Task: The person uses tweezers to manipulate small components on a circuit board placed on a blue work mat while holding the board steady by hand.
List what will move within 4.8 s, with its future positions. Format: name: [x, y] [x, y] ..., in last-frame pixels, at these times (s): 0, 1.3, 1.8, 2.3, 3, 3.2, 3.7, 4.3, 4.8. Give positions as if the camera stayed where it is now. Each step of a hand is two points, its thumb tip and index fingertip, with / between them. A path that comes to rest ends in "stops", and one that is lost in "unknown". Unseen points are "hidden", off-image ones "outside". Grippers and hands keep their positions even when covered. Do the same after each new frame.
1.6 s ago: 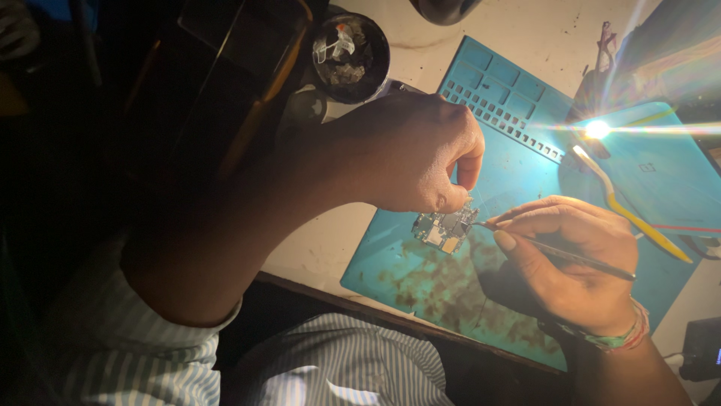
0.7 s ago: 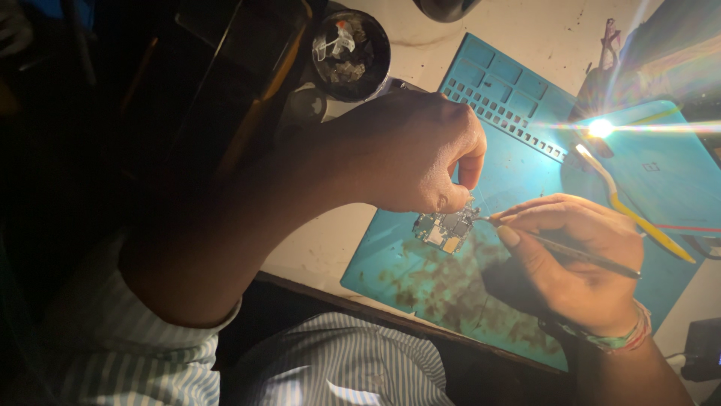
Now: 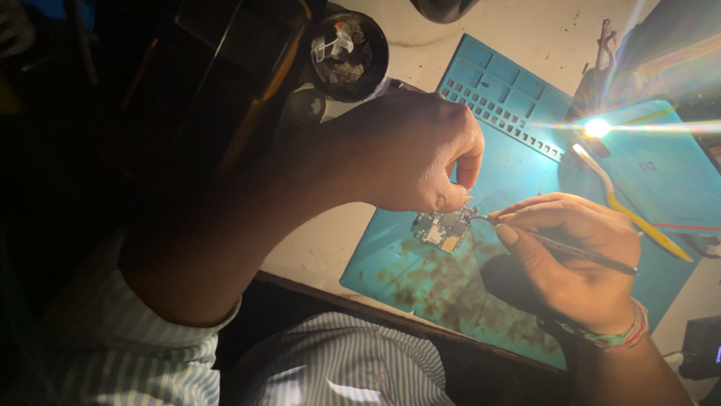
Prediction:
metal tweezers: [559, 245] [555, 247] [551, 246] [552, 246] [547, 249] stops
right hand: [505, 230]/[510, 225] [501, 232]/[504, 222] [498, 235]/[503, 220] stops

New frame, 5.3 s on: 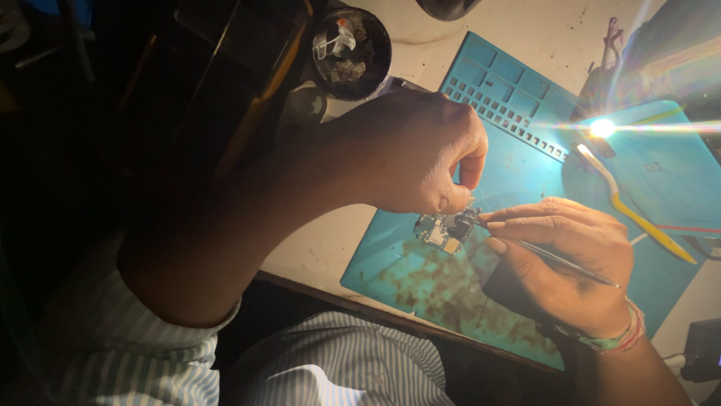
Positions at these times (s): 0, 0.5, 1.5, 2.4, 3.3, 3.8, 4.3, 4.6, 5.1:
metal tweezers: [546, 253] [545, 255] [545, 255] [556, 252] [557, 251] [555, 249] [555, 254] [585, 237] [581, 237]
left hand: [450, 204]/[455, 182] [452, 202]/[457, 182] [451, 202]/[456, 181] [451, 202]/[454, 183] [451, 202]/[453, 183] [449, 201]/[454, 182] [448, 204]/[453, 183] [454, 206]/[451, 181] [417, 246]/[489, 193]
right hand: [494, 245]/[501, 227] [493, 251]/[496, 234] [492, 249]/[495, 232] [501, 237]/[506, 228] [501, 238]/[508, 229] [499, 243]/[504, 228] [501, 244]/[507, 232] [534, 216]/[543, 210] [529, 209]/[539, 202]

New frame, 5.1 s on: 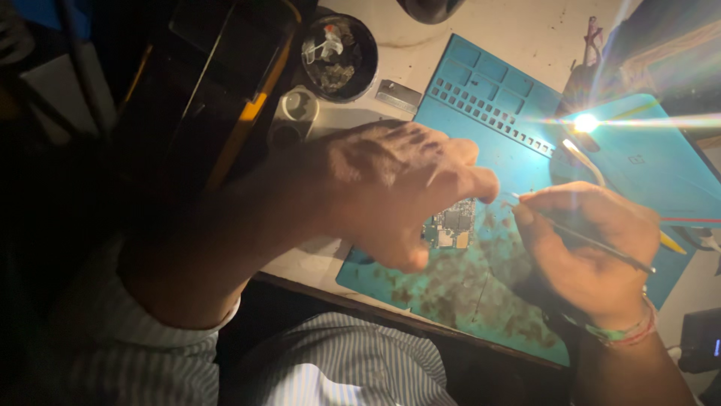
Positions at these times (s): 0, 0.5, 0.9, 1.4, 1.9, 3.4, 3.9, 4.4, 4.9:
metal tweezers: [578, 236] [571, 229] [555, 221] [542, 231] [545, 234] [517, 270] [518, 267] [519, 267] [534, 261]
small circuit board: [449, 222] [454, 209] stops
left hand: [415, 248]/[485, 195] [444, 236]/[462, 157] [427, 221]/[442, 169] [423, 214]/[435, 172] [424, 219]/[439, 176] [424, 216]/[440, 176] [425, 217]/[437, 177] stops
right hand: [526, 209]/[536, 201] [526, 205]/[533, 192] [514, 216]/[516, 192] [502, 222]/[509, 206] [502, 226]/[506, 210] [474, 258]/[483, 231] [477, 253]/[483, 226] [478, 255]/[483, 228] [494, 234]/[497, 214]

